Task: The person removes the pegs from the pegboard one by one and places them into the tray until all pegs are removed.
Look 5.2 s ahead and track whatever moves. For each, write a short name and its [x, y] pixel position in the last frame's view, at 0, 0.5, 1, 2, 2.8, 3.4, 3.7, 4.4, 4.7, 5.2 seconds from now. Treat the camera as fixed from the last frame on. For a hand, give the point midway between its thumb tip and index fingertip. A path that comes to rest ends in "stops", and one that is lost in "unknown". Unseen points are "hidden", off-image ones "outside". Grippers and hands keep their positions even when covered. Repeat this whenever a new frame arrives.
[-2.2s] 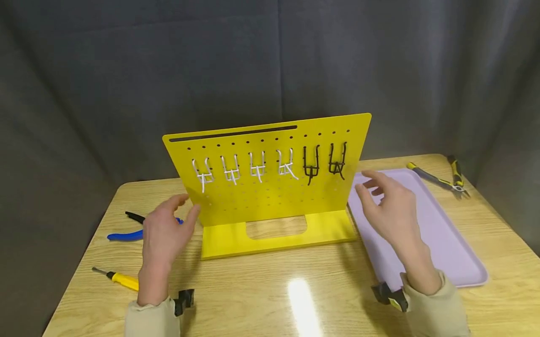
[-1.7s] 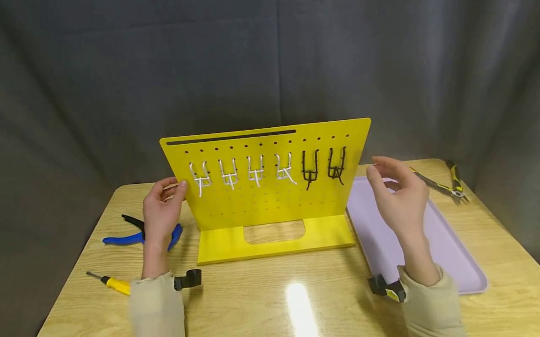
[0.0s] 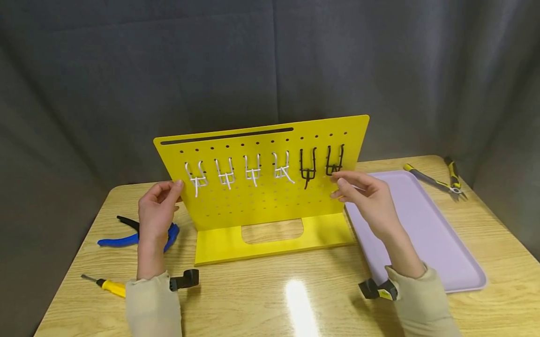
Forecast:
black wire peg hook: [333, 165] [340, 167] [364, 171] [381, 184] [362, 196] [364, 200] stops
right hand: [333, 179] [342, 181] [365, 182] [381, 181] [364, 183] [364, 182] [364, 182] [359, 166] [353, 168] [333, 177]

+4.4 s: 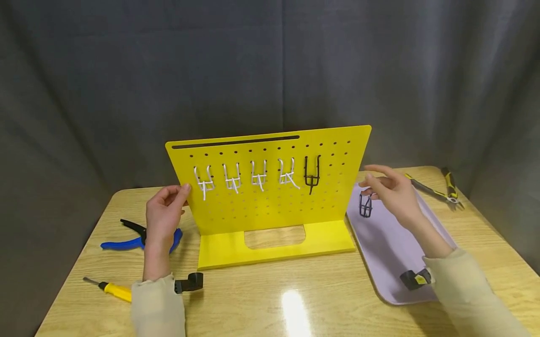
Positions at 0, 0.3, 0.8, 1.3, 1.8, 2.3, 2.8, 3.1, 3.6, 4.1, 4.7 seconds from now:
black wire peg hook: [311, 176] [311, 176] [311, 176] [311, 176] [312, 174] [311, 175] [311, 183] [321, 181] [351, 188] [380, 199] [394, 205]
right hand: [361, 173] [355, 174] [336, 183] [311, 188] [307, 193] [308, 192] [318, 190] [330, 188] [358, 188] [384, 191] [391, 189]

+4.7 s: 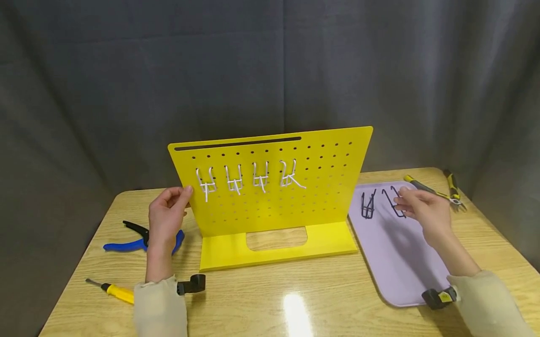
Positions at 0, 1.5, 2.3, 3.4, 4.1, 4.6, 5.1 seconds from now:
white wire peg hook: [289, 177] [289, 177] [289, 177] [289, 177] [288, 177] [290, 177] [300, 181]
right hand: [393, 190] [383, 185] [355, 166] [305, 183] [294, 185] [295, 189] [304, 191]

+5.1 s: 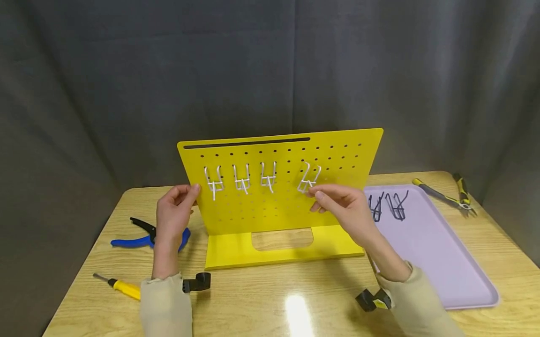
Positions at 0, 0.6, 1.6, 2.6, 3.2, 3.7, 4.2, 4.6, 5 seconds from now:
white wire peg hook: [308, 182] [330, 190] [383, 208] [384, 238] [376, 238] stops
right hand: [312, 192] [334, 198] [382, 208] [383, 228] [379, 226] [379, 223] [376, 217] [357, 208] [315, 202]

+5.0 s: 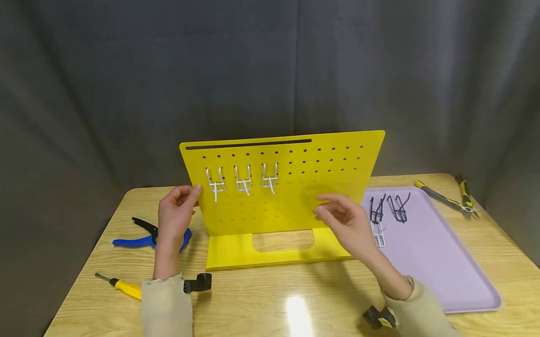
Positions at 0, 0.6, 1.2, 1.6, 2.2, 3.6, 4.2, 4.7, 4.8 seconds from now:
white wire peg hook: [270, 179] [270, 179] [270, 179] [270, 178] [269, 179] [309, 187] [346, 199] [388, 208] [395, 209]
right hand: [316, 204] [283, 187] [272, 186] [270, 190] [272, 190] [310, 200] [347, 208] [385, 211] [392, 212]

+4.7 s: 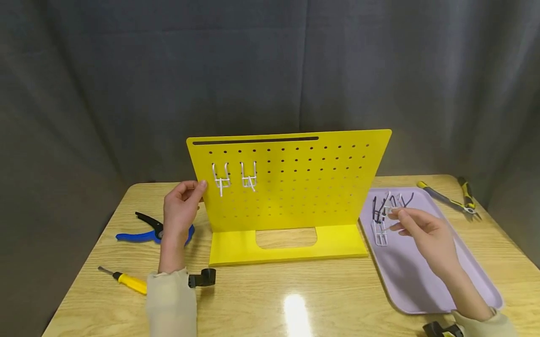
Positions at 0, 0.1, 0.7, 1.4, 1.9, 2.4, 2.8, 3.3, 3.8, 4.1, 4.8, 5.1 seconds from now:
white wire peg hook: [392, 207] [399, 208] [421, 228] [403, 233] stops
right hand: [388, 211] [396, 211] [416, 220] [404, 219] [403, 219] [404, 206] [382, 196] [320, 195] [270, 193] [257, 191] [251, 190] [254, 197]

